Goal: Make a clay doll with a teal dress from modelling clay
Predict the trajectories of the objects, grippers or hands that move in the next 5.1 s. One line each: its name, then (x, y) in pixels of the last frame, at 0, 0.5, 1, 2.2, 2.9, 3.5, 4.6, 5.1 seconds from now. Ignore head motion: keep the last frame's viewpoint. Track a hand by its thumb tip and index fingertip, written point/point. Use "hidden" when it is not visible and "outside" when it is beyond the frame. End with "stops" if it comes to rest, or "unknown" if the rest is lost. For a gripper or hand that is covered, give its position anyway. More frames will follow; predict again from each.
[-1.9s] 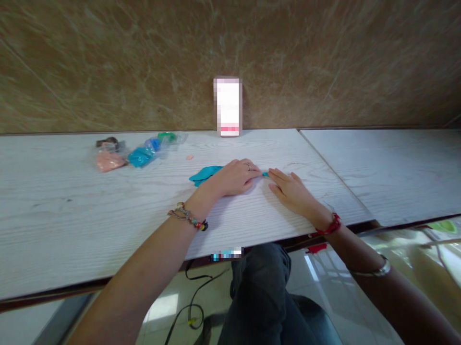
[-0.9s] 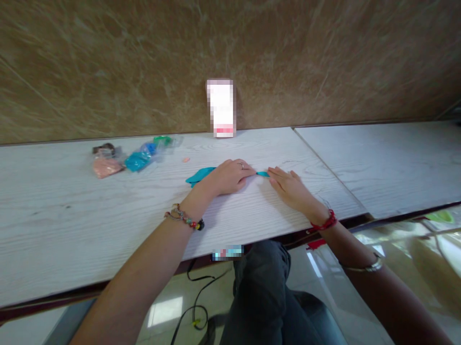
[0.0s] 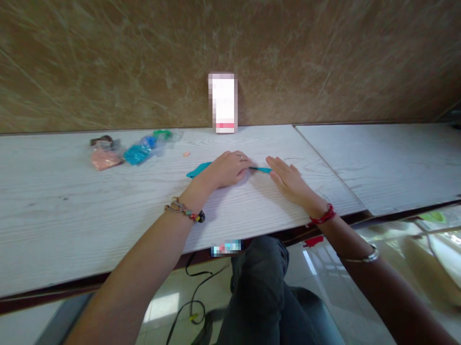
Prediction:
teal clay strip: (264, 170) (261, 169) hidden (253, 167) (252, 168) hidden hidden (262, 172)
left hand: (245, 171)/(254, 168) (235, 160)/(240, 159) (235, 161)/(241, 160) (235, 161)/(242, 161) (241, 168)/(251, 169) (241, 169)/(251, 172) (246, 171)/(254, 171) (245, 170)/(255, 170)
right hand: (270, 174)/(263, 161) (254, 175)/(246, 170) (255, 174)/(247, 170) (257, 165)/(251, 168) (262, 170)/(251, 172) (264, 172)/(251, 172) (266, 172)/(252, 173) (269, 172)/(253, 170)

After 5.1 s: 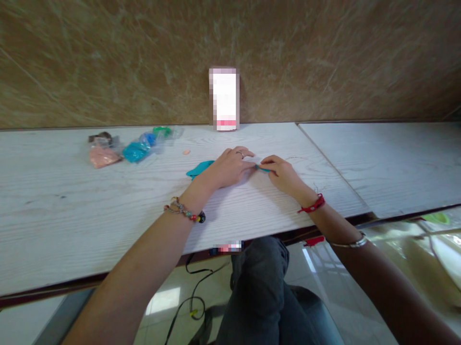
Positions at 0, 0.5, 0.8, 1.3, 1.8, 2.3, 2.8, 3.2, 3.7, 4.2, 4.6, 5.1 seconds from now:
right hand: (271, 170)/(254, 168) (272, 170)/(256, 168) (271, 170)/(257, 169) (271, 170)/(261, 169) (272, 173)/(261, 171) (273, 173)/(263, 167) (277, 175)/(268, 170) (274, 175)/(266, 168) (273, 180)/(265, 172) (276, 178)/(270, 169) stops

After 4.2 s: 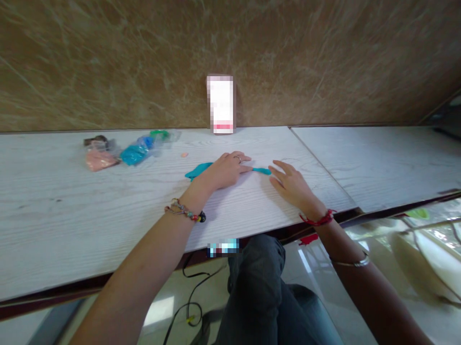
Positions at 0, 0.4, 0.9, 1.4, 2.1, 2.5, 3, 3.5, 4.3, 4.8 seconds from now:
teal clay strip: (261, 171) (258, 170) (260, 170) (258, 171) (256, 171) (248, 169) (250, 168) (251, 169) (259, 170) (259, 171)
left hand: (240, 170)/(252, 170) (240, 169)/(252, 168) (237, 169)/(250, 170) (236, 169)/(248, 172) (235, 168)/(245, 172) (233, 164)/(245, 167) (233, 165)/(244, 168) (235, 163)/(241, 166) (233, 166)/(245, 168) (234, 167)/(247, 170)
right hand: (271, 179)/(266, 170) (268, 180)/(263, 170) (270, 179)/(266, 169) (267, 179)/(261, 168) (267, 173)/(259, 165) (259, 174)/(249, 168) (256, 168)/(248, 165) (254, 171)/(245, 166) (270, 168)/(260, 166) (269, 168)/(259, 167)

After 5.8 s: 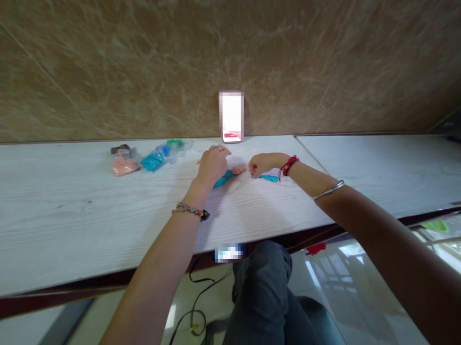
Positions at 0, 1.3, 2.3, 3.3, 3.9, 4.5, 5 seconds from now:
teal clay strip: (268, 178) (266, 162) (222, 174) (220, 175) (220, 175) hidden hidden
left hand: (221, 159)/(230, 155) (261, 169)/(262, 161) (212, 180)/(216, 179) (212, 183)/(210, 178) (211, 184)/(208, 177) (211, 179)/(205, 175) (213, 177)/(207, 175)
right hand: (255, 177)/(252, 176) (266, 150)/(265, 147) (231, 170)/(229, 172) (232, 171)/(231, 174) (234, 172)/(231, 172) (234, 176)/(227, 180) (234, 175)/(225, 177)

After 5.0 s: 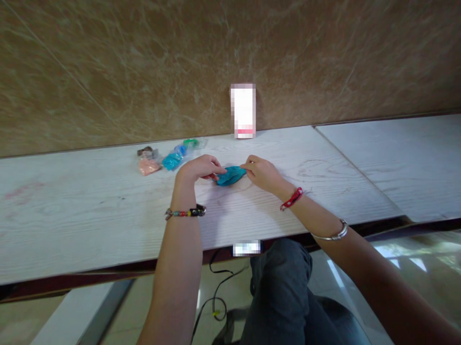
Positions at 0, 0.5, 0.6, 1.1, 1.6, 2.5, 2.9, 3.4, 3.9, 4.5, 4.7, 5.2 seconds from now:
clay doll with teal dress: (231, 176) (230, 176) (230, 176) (230, 175) (231, 175) (250, 158) (258, 156) stops
left hand: (227, 173)/(221, 171) (221, 166)/(218, 168) (222, 165)/(219, 167) (224, 165)/(223, 167) (223, 164)/(223, 167) (237, 148)/(238, 150) (253, 169)/(255, 158) (251, 168)/(256, 159) (245, 162)/(252, 154) (252, 175)/(240, 154) (259, 173)/(244, 143) (256, 170)/(253, 145)
right hand: (247, 170)/(239, 173) (251, 167)/(242, 166) (250, 169)/(241, 170) (252, 167)/(242, 164) (253, 166)/(243, 162) (258, 143)/(258, 136) (257, 138)/(267, 140) (260, 133)/(264, 140) (265, 131)/(267, 142) (259, 135)/(266, 141) (261, 130)/(268, 139) (267, 125)/(268, 138)

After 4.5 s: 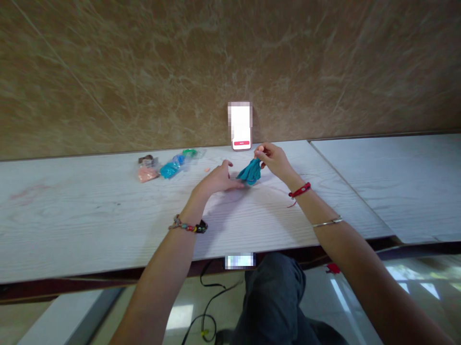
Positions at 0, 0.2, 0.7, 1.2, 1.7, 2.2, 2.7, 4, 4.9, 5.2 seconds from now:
clay doll with teal dress: (251, 172) (251, 170) (253, 169) (249, 178) stops
left hand: (245, 186)/(235, 166) (252, 185)/(240, 156) (250, 182)/(248, 158) (231, 175)/(243, 161) (219, 172)/(234, 161) (222, 171)/(232, 165) (225, 168)/(231, 165) (241, 175)/(246, 178) (239, 179)/(248, 184) (238, 177)/(249, 175)
right hand: (251, 150)/(259, 155) (254, 145)/(260, 154) (259, 141)/(261, 153) (244, 162)/(248, 165) (243, 175)/(243, 168) (246, 178)/(242, 163) (258, 163)/(252, 154) (250, 172)/(253, 173) stops

